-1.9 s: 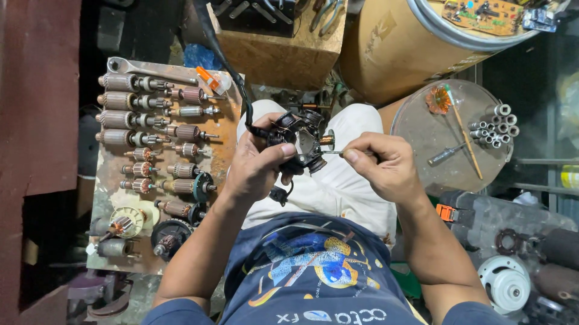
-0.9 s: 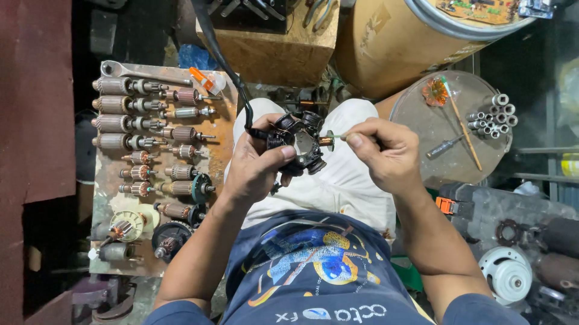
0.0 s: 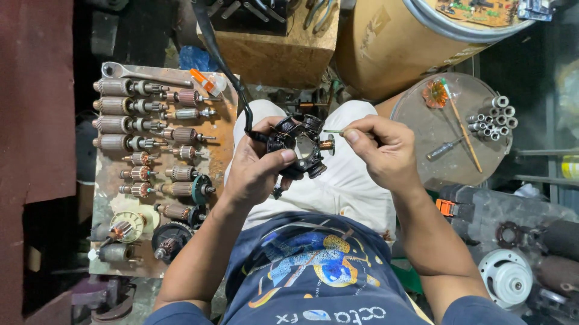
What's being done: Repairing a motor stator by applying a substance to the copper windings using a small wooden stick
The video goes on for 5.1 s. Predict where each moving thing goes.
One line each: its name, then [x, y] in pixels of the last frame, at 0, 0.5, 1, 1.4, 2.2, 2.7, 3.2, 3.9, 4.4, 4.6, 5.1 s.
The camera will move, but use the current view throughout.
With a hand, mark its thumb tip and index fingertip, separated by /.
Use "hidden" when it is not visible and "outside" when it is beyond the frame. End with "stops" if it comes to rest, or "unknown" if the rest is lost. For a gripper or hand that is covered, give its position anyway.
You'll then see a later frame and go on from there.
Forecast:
black motor stator with cable: [300, 144] [301, 144] [299, 142] [302, 137] [305, 134] [306, 132] [305, 130] [305, 133] [312, 134] [310, 133] [306, 132]
small green-tipped wooden stick: [337, 132] [338, 141] [340, 149] [336, 141] [346, 126] [345, 129] [343, 137] [350, 126] [354, 119] stops
left hand: [293, 153]/[294, 124] [293, 151]/[295, 123] [290, 148]/[290, 122] [288, 140]/[291, 121] [293, 129]/[295, 122] [294, 130]/[296, 121] [293, 129]/[293, 121] [286, 113]/[299, 105] [295, 144]/[304, 120] [289, 139]/[299, 124] [280, 117]/[301, 129]
right hand: [348, 133]/[345, 139] [347, 140]/[345, 148] [352, 149]/[350, 155] [344, 143]/[341, 149] [358, 128]/[353, 131] [355, 131]/[352, 135] [352, 140]/[352, 146] [361, 128]/[357, 129] [369, 121]/[361, 123] stops

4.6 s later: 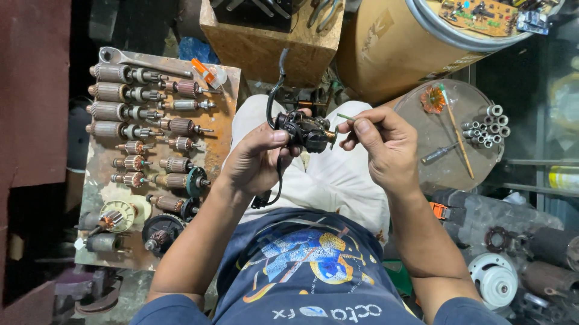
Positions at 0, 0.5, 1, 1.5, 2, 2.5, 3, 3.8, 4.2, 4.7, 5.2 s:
black motor stator with cable: [305, 131] [301, 129] [297, 122] [300, 123] [304, 122] [307, 122] [309, 120] [300, 114] [308, 119] [297, 112] [296, 114]
small green-tipped wooden stick: [347, 117] [348, 119] [345, 122] [343, 116] [340, 117] [344, 117] [341, 122] [337, 132] [348, 117] [340, 126] [340, 127]
left hand: [283, 136]/[294, 121] [275, 113]/[296, 126] [263, 98]/[300, 121] [266, 102]/[298, 130] [279, 106]/[305, 124] [285, 114]/[303, 124] [294, 118]/[305, 125] [291, 118]/[294, 123] [304, 131]/[302, 131] [292, 124]/[294, 123] [289, 124]/[293, 124]
right hand: [361, 120]/[353, 122] [360, 123]/[352, 124] [356, 125]/[349, 125] [356, 122]/[348, 125] [352, 124]/[344, 126] [355, 124]/[346, 125] [352, 126]/[347, 126] [347, 139]/[341, 135] [359, 120]/[354, 116] [353, 130]/[347, 130] [353, 130]/[348, 133]

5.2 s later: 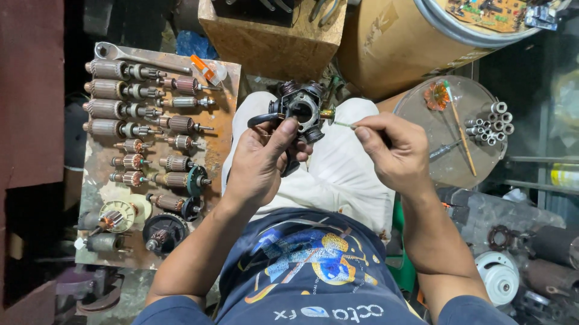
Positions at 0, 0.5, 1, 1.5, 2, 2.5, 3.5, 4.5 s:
small green-tipped wooden stick: [346, 125] [348, 118] [350, 109] [347, 109] [338, 132] [345, 140] [347, 123] [345, 135]
left hand: [293, 121]/[297, 121] [296, 123]/[297, 123] [297, 130]/[296, 131] [299, 129]/[298, 130] [296, 128]/[296, 128] [296, 128]/[297, 129] [303, 138]/[301, 129] [298, 137]/[295, 129]
right hand: [359, 128]/[354, 130] [364, 120]/[358, 123] [365, 111]/[359, 114] [361, 111]/[354, 119] [352, 134]/[348, 141] [360, 142]/[356, 146] [357, 122]/[352, 128] [360, 138]/[356, 143]

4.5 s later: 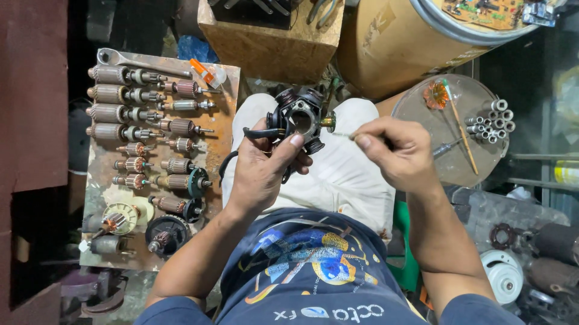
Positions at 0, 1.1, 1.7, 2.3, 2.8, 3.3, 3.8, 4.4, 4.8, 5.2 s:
small green-tipped wooden stick: [344, 135] [341, 141] [351, 110] [342, 142] [351, 125] [351, 108] [347, 128] [351, 117] stops
left hand: [297, 138]/[294, 130] [298, 129]/[295, 131] [305, 129]/[303, 131] [300, 125]/[298, 129] [303, 128]/[299, 133] [304, 131]/[302, 133] stops
right hand: [359, 137]/[356, 142] [356, 144]/[352, 152] [365, 113]/[359, 117] [356, 142]/[354, 150] [366, 130]/[361, 131] [363, 111]/[359, 116] [356, 129]/[353, 136] [365, 120]/[361, 125] stops

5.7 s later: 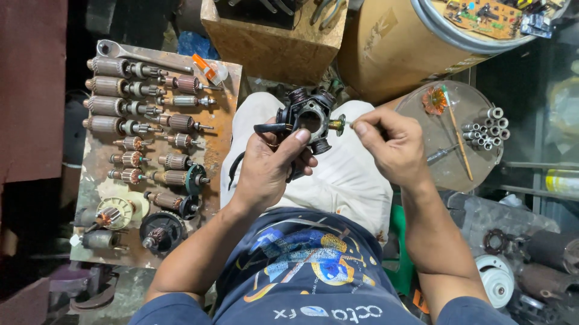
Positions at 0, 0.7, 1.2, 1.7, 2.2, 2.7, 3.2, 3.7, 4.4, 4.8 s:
small green-tipped wooden stick: [348, 124] [351, 113] [348, 112] [342, 130] [339, 137] [349, 119] [344, 127] [338, 134] [350, 115] [339, 93]
right hand: [358, 125]/[354, 131] [365, 116]/[359, 122] [361, 114]/[356, 122] [352, 130]/[350, 140] [353, 140]/[350, 146] [363, 121]/[358, 126] [353, 127]/[350, 135] [353, 136]/[348, 143] [365, 112]/[354, 109] [368, 101]/[351, 91]

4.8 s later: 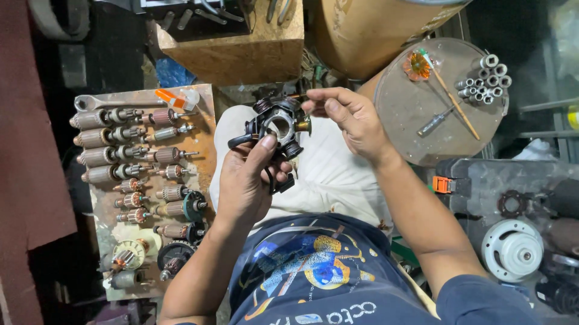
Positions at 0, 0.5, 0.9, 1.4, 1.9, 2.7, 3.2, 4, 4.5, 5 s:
black motor stator with cable: [278, 127] [280, 122] [279, 121] [265, 112] [258, 113] [258, 112] [260, 114] [262, 116] [263, 117] [277, 139]
long wooden paintbrush with green bristles: [451, 97] [451, 97] [464, 104] [399, 108] [310, 188] [347, 232] [328, 214] [329, 188] [365, 159] [352, 70]
left hand: [270, 139]/[272, 141] [269, 138]/[275, 140] [272, 137]/[278, 144] [262, 128]/[267, 128] [259, 128]/[261, 124] [260, 122]/[259, 123] [264, 127]/[261, 125] [265, 127]/[264, 127] [262, 134]/[264, 131] [269, 155]/[273, 138]
right hand: [328, 100]/[311, 92] [442, 93]/[446, 87] [461, 99]/[463, 94] [429, 106]/[428, 96] [365, 143]/[376, 128] [329, 153]/[330, 146] [328, 133]/[332, 128] [335, 120]/[341, 114] [371, 128]/[378, 121] [381, 48]/[376, 53]

